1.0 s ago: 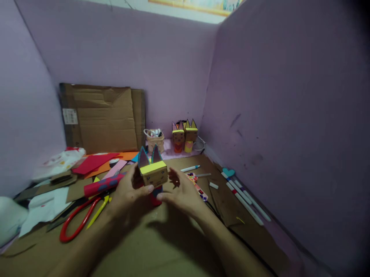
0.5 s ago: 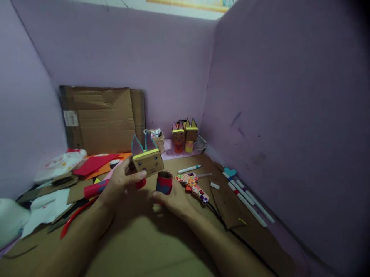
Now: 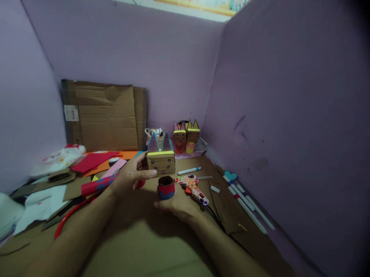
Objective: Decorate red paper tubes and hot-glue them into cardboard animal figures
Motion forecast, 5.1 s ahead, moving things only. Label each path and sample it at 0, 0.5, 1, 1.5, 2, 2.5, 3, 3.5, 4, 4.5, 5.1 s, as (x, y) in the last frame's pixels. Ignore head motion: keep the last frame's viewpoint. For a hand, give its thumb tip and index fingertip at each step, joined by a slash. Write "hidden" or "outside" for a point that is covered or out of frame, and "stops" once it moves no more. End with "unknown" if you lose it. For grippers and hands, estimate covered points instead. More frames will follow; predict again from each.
cardboard animal head with blue-edged ears: (161, 162) (162, 170) (165, 175) (159, 175) (147, 173) (151, 181) (147, 181) (151, 181) (147, 172) (151, 181) (150, 184)
red paper tube with blue heart: (166, 189) (166, 192) (166, 195) (164, 195) (161, 200) (161, 223) (167, 198) (166, 200) (165, 210) (163, 203) (163, 203)
left hand: (158, 172)/(162, 153) (160, 181)/(163, 156) (163, 187)/(165, 164) (157, 185)/(160, 162) (141, 169)/(149, 169) (147, 173)/(156, 175) (141, 172)/(152, 182) (156, 194)/(156, 184) (152, 178)/(152, 176) (157, 185)/(162, 179) (145, 193)/(152, 194)
right hand: (155, 204)/(159, 200) (158, 204)/(161, 199) (158, 204)/(159, 198) (154, 204)/(157, 198) (147, 221)/(150, 202) (151, 262)/(156, 243) (154, 217)/(158, 208) (152, 220)/(155, 204) (160, 192)/(164, 184) (171, 185)/(173, 165) (159, 195)/(177, 171)

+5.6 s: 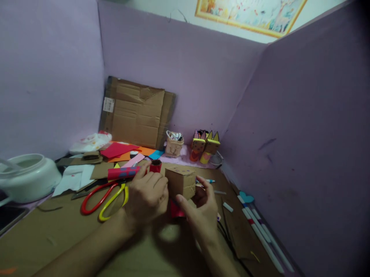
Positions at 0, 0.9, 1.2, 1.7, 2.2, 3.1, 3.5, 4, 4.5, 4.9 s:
cardboard animal head with blue-edged ears: (180, 182) (199, 172) (216, 168) (195, 168) (179, 163) stops
red paper tube with blue heart: (176, 208) (176, 208) (176, 208) (176, 208) (178, 201) (168, 195) (165, 194) (166, 194) (159, 191) (161, 192)
colorful patterned hot glue gun: (219, 218) (219, 218) (219, 218) (219, 218) (219, 218) (203, 192) (208, 181) (203, 186) (195, 193) (194, 195)
left hand: (165, 187)/(169, 192) (166, 175)/(160, 187) (172, 183)/(166, 194) (176, 185)/(171, 185) (178, 198)/(171, 186) (174, 203)/(173, 189) (171, 202)/(170, 192) (173, 202)/(173, 193) (168, 194)/(170, 187) (166, 194)/(171, 185)
right hand: (179, 195)/(196, 177) (205, 181)/(211, 174) (222, 177)/(228, 173) (199, 178)/(207, 167) (183, 171)/(185, 161) (202, 203)/(205, 205) (204, 197)/(206, 191) (199, 203)/(198, 193) (195, 209)/(193, 211) (194, 209)/(191, 204)

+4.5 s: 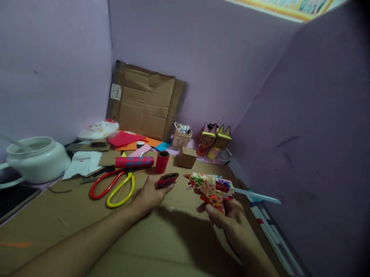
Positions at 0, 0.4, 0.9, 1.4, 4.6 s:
left hand: (175, 185)/(177, 179) (173, 186)/(178, 177) (170, 184)/(177, 178) (168, 185)/(178, 178) (165, 187)/(176, 178)
right hand: (204, 203)/(202, 205) (203, 203)/(199, 197) (201, 203)/(198, 200) unknown

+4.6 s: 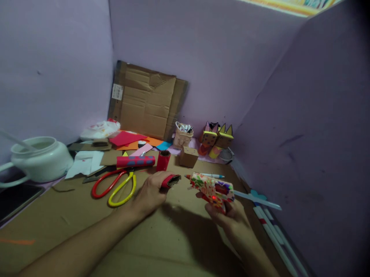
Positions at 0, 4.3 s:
colorful patterned hot glue gun: (213, 189) (204, 196)
right hand: (204, 203)/(199, 197) (195, 210)/(196, 210)

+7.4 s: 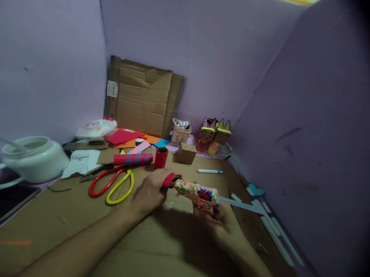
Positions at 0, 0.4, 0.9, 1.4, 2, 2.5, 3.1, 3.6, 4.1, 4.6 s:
cardboard animal head with blue-edged ears: (186, 153) (186, 153) (186, 153) (186, 153) (185, 154) (191, 155) (203, 156) (195, 160) (196, 160) (188, 167)
red paper tube with blue heart: (170, 182) (167, 178) (166, 177) (151, 182) (156, 190) (154, 189) (181, 184) (175, 189) (171, 186) (164, 181)
colorful patterned hot glue gun: hidden (212, 184) (201, 172) (196, 171) stops
left hand: (165, 185)/(177, 177) (172, 183)/(175, 174) (177, 185)/(172, 178) (162, 188)/(161, 177) (163, 196)/(159, 190) (165, 194)/(159, 190) (190, 193)/(190, 183) (182, 202)/(183, 186) (179, 201)/(177, 188) (178, 196)/(177, 182)

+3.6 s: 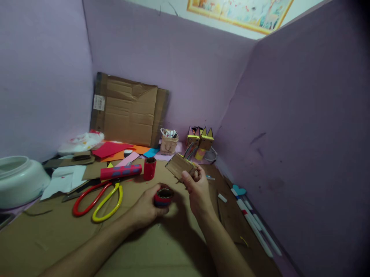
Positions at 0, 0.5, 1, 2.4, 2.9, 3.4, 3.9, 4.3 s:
cardboard animal head with blue-edged ears: (180, 168) (181, 168) (173, 175) (176, 171) (171, 175) (168, 178) (167, 180) (167, 181)
red paper tube with blue heart: (164, 198) (160, 195) (153, 191) (164, 205) (164, 206) (163, 204) stops
left hand: (170, 210)/(172, 194) (168, 209)/(166, 197) (166, 204)/(165, 190) (176, 222)/(174, 210) (175, 219)/(173, 213) (173, 215)/(173, 207) (173, 216)/(172, 205) (171, 215)/(171, 205)
right hand: (183, 171)/(192, 164) (180, 173)/(191, 162) (178, 176)/(182, 165) (189, 168)/(182, 172) (181, 171)/(177, 171) (178, 174)/(175, 172) (175, 179)/(175, 170) (173, 186)/(174, 168)

